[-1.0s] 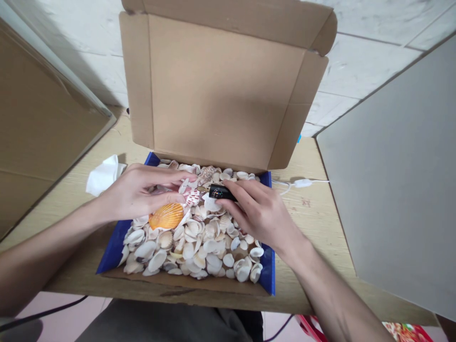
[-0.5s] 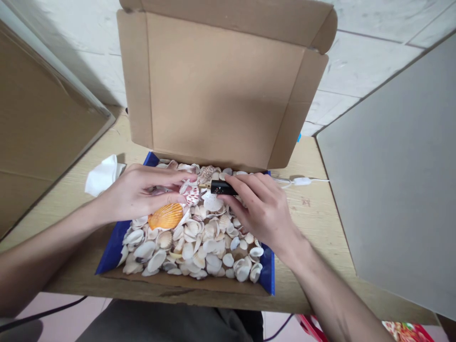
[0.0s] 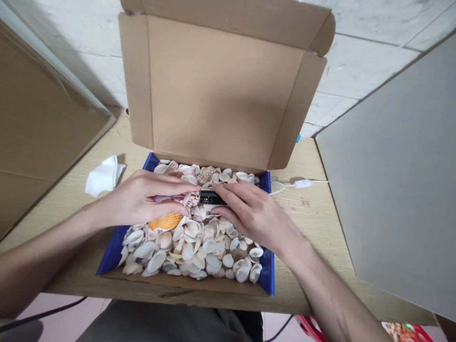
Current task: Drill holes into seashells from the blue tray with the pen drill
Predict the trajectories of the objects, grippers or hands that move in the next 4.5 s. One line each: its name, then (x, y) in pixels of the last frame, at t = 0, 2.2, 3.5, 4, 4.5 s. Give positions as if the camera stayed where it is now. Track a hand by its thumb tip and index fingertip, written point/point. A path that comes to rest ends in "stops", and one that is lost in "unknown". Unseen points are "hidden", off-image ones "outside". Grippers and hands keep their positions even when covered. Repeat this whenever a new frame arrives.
black pen drill: (211, 198) (230, 181) (227, 180) stops
small white scallop shell: (188, 199) (188, 183) stops
left hand: (184, 205)/(199, 187) (182, 195)/(172, 202) unknown
right hand: (216, 210)/(214, 188) (234, 190)/(232, 172) (232, 189)/(230, 171) (231, 191)/(228, 170) (230, 191)/(226, 172)

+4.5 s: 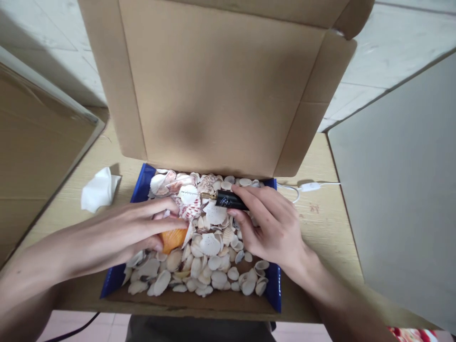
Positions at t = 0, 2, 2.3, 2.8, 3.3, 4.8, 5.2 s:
black pen drill: (228, 199) (226, 204) (228, 204) (229, 203) (227, 204) (223, 205) (222, 207)
orange scallop shell: (173, 236) hidden (170, 250) (176, 224) (174, 218) (169, 224) (170, 222)
right hand: (234, 209)/(228, 189) (232, 214)/(227, 193) (232, 216)/(228, 194) (232, 215)/(227, 193) (232, 215)/(227, 194) (232, 214)/(221, 195) (233, 216)/(222, 198)

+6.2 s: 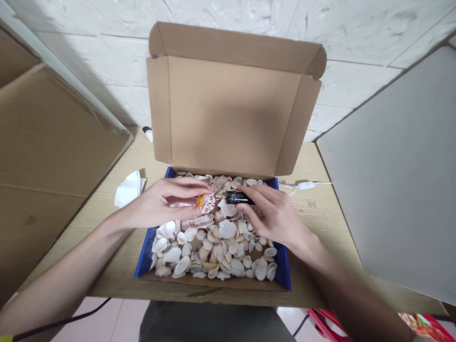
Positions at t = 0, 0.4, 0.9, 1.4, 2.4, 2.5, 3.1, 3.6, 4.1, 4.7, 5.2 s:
black pen drill: (236, 198) (237, 194) (234, 197) (229, 204) (234, 195) (234, 195) (236, 194) (233, 200) (228, 205) (233, 196) (236, 193)
left hand: (199, 208)/(213, 193) (199, 208)/(215, 193) (200, 209)/(217, 193) (202, 210)/(218, 196) (196, 195)/(210, 178) (196, 197)/(212, 179) (199, 206)/(217, 185) (199, 209)/(218, 189) (204, 215)/(222, 195) (202, 202)/(216, 183) (198, 193)/(210, 182)
right hand: (241, 204)/(236, 187) (244, 201)/(239, 186) (239, 206)/(236, 187) (232, 214)/(230, 194) (238, 206)/(234, 186) (239, 206)/(234, 185) (243, 202)/(237, 183) (238, 208)/(235, 189) (232, 217)/(230, 196) (238, 206)/(236, 189) (241, 203)/(238, 184)

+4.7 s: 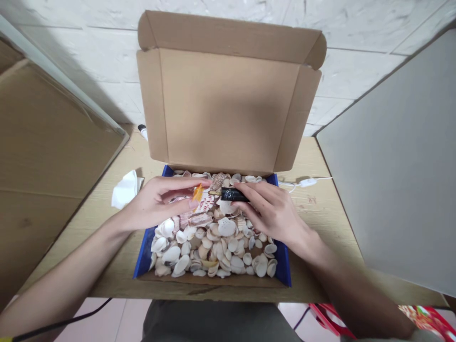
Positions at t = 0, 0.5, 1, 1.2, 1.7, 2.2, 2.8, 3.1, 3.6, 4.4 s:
black pen drill: (231, 194) (234, 190) (234, 190) (235, 189) (237, 187) (236, 189) (237, 187) (234, 191) (234, 193) (228, 197)
left hand: (199, 201)/(213, 181) (195, 192)/(207, 179) (186, 181)/(201, 175) (184, 181)/(201, 176) (185, 198)/(202, 173) (188, 199)/(204, 175) (192, 208)/(209, 181) (194, 207)/(209, 182) (197, 212)/(210, 183) (200, 220)/(213, 189)
right hand: (236, 204)/(234, 186) (240, 200)/(236, 181) (239, 199)/(236, 182) (239, 198)/(236, 180) (241, 197)/(238, 178) (241, 198)/(236, 179) (246, 195)/(240, 181) (239, 199)/(237, 182) (239, 201)/(236, 183) (234, 208)/(231, 191)

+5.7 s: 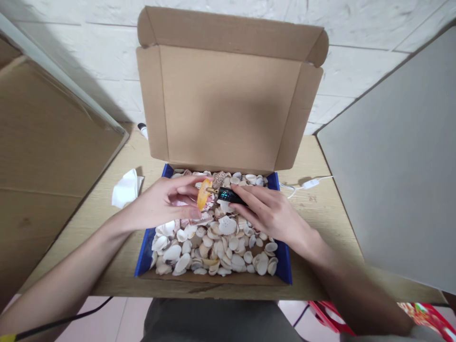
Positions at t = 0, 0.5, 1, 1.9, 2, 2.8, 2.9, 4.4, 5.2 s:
black pen drill: (228, 195) (228, 195) (233, 190) (235, 188) (235, 188) (237, 185) (237, 186) (234, 190) (231, 193)
orange scallop shell: (204, 194) (203, 194) (197, 182) (195, 182) (195, 182) (199, 189) (198, 188) (201, 192) (202, 194)
left hand: (203, 214)/(213, 180) (204, 212)/(213, 180) (199, 199)/(209, 173) (190, 189)/(207, 164) (189, 190)/(207, 164) (197, 200)/(211, 173) (196, 199)/(211, 172) (202, 206)/(213, 176) (203, 209)/(215, 179)
right hand: (235, 207)/(231, 188) (236, 206)/(231, 187) (241, 200)/(236, 183) (243, 196)/(238, 182) (243, 197)/(237, 181) (248, 193)/(238, 178) (245, 195)/(237, 178) (241, 200)/(235, 185) (236, 202)/(232, 185)

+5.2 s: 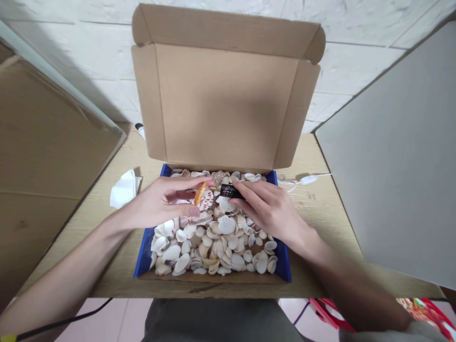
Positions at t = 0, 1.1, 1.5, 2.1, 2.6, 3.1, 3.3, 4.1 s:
black pen drill: (229, 192) (234, 186) (232, 189) (237, 184) (241, 182) (238, 184) (238, 184) (232, 195)
orange scallop shell: (200, 194) (214, 183) (212, 186) (204, 179) (197, 175) (199, 178) (202, 182) (207, 191)
left hand: (202, 209)/(213, 178) (216, 199)/(220, 165) (216, 200)/(219, 167) (214, 196)/(214, 165) (209, 193)/(210, 162) (211, 196)/(213, 165) (210, 201)/(215, 169) (213, 214)/(221, 180)
right hand: (234, 202)/(231, 184) (238, 196)/(233, 180) (238, 198)/(233, 183) (244, 189)/(239, 177) (248, 189)/(240, 173) (244, 191)/(237, 175) (248, 191)/(237, 177) (238, 201)/(232, 185)

